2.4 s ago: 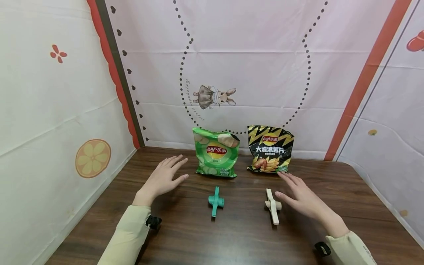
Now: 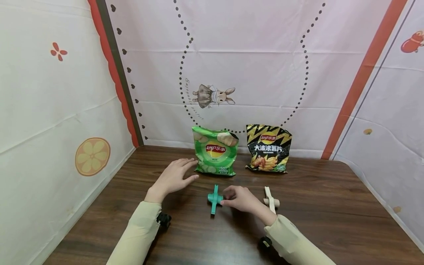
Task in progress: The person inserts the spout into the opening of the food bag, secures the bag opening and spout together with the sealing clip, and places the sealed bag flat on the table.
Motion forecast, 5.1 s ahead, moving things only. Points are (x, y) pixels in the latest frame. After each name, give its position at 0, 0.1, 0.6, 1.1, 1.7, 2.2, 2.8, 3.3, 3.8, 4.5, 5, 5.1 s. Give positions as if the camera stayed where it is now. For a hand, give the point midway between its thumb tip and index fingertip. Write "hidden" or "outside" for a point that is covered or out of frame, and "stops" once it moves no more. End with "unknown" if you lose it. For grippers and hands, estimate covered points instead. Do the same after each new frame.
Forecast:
teal sealing clip: (215, 200) (215, 200) (214, 200) (214, 199) (215, 196) (216, 193) (215, 192) (215, 187) (212, 181) stops
teal spout: (218, 199) (218, 199) (217, 200) (217, 199) (218, 195) (219, 192) (219, 191) (219, 187) (218, 180) stops
left hand: (195, 169) (194, 169) (194, 169) (197, 171) (200, 174) (204, 179) (205, 186) (204, 183) (202, 180) stops
right hand: (219, 198) (218, 199) (218, 203) (217, 199) (218, 194) (218, 192) (219, 192) (219, 186) (218, 180) stops

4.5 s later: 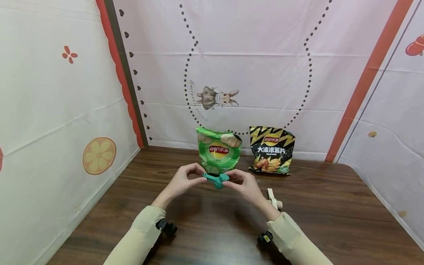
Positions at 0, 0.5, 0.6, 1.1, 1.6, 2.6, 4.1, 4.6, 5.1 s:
teal sealing clip: (216, 180) (217, 181) (217, 180) (216, 181) (218, 182) (216, 186) (215, 195) (215, 201) (216, 202)
left hand: (203, 177) (203, 179) (203, 179) (203, 182) (204, 186) (206, 180) (203, 187) (202, 191) (201, 195)

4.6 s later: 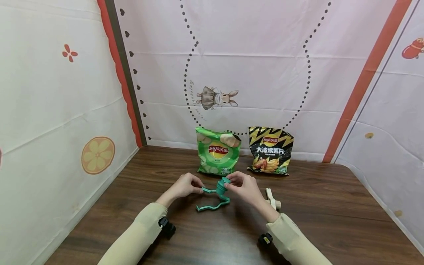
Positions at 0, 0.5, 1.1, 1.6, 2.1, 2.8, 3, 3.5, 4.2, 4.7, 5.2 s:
teal spout: (223, 186) (225, 184) (228, 181) (232, 175) (235, 172) (240, 168) (241, 167) (244, 161) (246, 142) (242, 136) (238, 137)
left hand: (201, 191) (200, 194) (200, 189) (194, 157) (195, 130) (200, 132) (199, 134) (198, 137) stops
right hand: (223, 182) (226, 181) (230, 178) (234, 172) (236, 170) (242, 166) (243, 165) (246, 159) (248, 140) (244, 134) (241, 136)

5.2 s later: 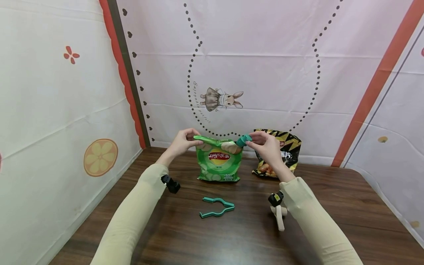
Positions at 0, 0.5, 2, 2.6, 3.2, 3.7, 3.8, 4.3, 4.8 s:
left hand: (199, 141) (199, 141) (200, 139) (199, 138) (210, 138) (219, 142) (220, 142) stops
right hand: (246, 139) (242, 140) (241, 143) (239, 142) stops

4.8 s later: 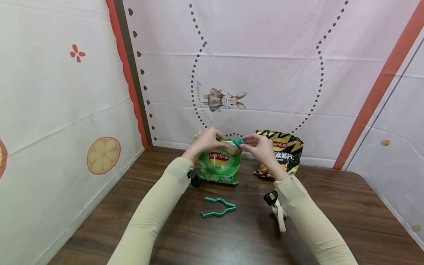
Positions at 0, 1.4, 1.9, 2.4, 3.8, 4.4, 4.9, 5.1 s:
teal sealing clip: (219, 207) (219, 207) (219, 207) (219, 207) (218, 207) (217, 204) (216, 204) (218, 198)
right hand: (239, 142) (239, 142) (240, 142) (241, 140) (221, 210) (223, 212) (224, 209) (228, 206)

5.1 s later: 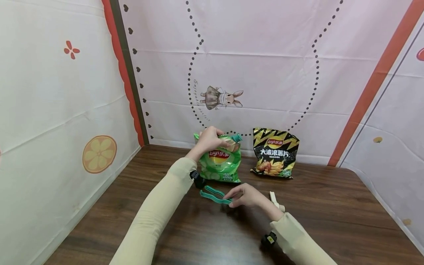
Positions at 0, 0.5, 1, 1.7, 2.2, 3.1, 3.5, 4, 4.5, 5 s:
teal sealing clip: (215, 196) (238, 174) (252, 157) (240, 150) (235, 143) (232, 139) stops
right hand: (225, 203) (246, 184) (258, 168) (245, 160) (240, 153) (238, 149) (237, 146) (234, 147) (232, 145) (232, 143)

